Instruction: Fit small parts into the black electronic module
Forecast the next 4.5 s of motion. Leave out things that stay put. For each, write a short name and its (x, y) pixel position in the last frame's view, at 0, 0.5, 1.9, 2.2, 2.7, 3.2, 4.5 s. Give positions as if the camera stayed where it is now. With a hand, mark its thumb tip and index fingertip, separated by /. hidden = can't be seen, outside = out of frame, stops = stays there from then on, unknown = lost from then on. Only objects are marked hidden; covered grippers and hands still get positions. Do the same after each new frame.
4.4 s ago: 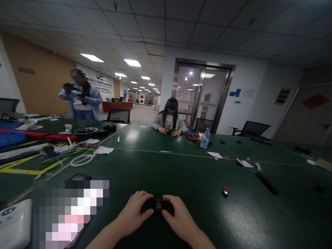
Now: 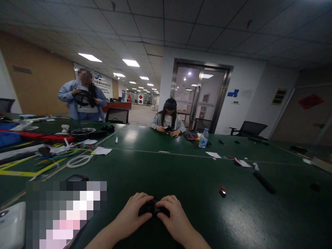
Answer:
small metallic square part: (156, 208) (157, 207) (182, 182) (186, 181) (187, 181) (187, 180) (191, 181)
right hand: (160, 214)/(154, 207) (161, 211)/(156, 204) (183, 184)/(183, 179) (188, 182)/(187, 178) (190, 181)/(189, 177) (190, 182)/(189, 178) (195, 180)/(192, 178)

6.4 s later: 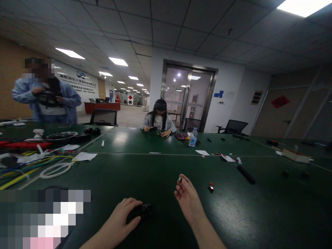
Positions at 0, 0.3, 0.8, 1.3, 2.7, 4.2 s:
small metallic square part: (181, 179) (180, 179) (179, 179) (179, 180) (146, 212) (146, 213)
right hand: (183, 179)/(182, 176) (184, 179)/(181, 177) (182, 180)/(181, 177) (181, 180)/(180, 176) (150, 217)/(145, 210) (152, 221)/(145, 208)

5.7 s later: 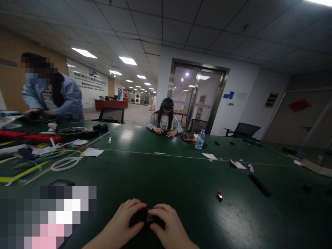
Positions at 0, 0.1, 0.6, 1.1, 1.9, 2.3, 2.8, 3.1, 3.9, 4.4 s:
left hand: (139, 224)/(149, 207) (139, 222)/(149, 206) (140, 223)/(148, 206) (141, 223)/(149, 217) (140, 222)/(149, 217) (139, 223)/(149, 217) (140, 223)/(150, 216) (139, 223)/(149, 212) (139, 226)/(148, 206) (141, 225)/(149, 207)

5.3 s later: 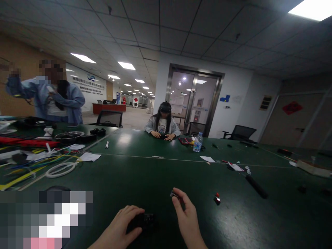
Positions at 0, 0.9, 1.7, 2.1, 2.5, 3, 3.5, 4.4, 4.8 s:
small metallic square part: (172, 194) (182, 191) (181, 191) (178, 191) (156, 211) (148, 221) stops
right hand: (174, 196)/(173, 189) (185, 190)/(181, 188) (183, 191)/(182, 187) (179, 192)/(178, 189) (156, 215)/(154, 209) (152, 227)/(146, 223) (152, 232)/(145, 222) (152, 235)/(149, 211) (153, 233)/(150, 212)

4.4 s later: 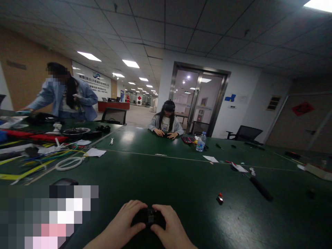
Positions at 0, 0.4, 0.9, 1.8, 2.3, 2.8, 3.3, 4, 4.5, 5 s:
small metallic square part: (151, 218) (151, 217) (150, 217) (151, 219) (151, 218) (160, 203) (175, 192) (182, 190) (186, 189) (187, 189)
right hand: (155, 230)/(152, 207) (156, 228)/(153, 207) (154, 228)/(150, 214) (154, 229)/(150, 218) (154, 226)/(151, 217) (163, 207)/(161, 199) (176, 194)/(176, 188) (184, 190)/(184, 186) (189, 189)/(186, 186) (190, 189)/(187, 185)

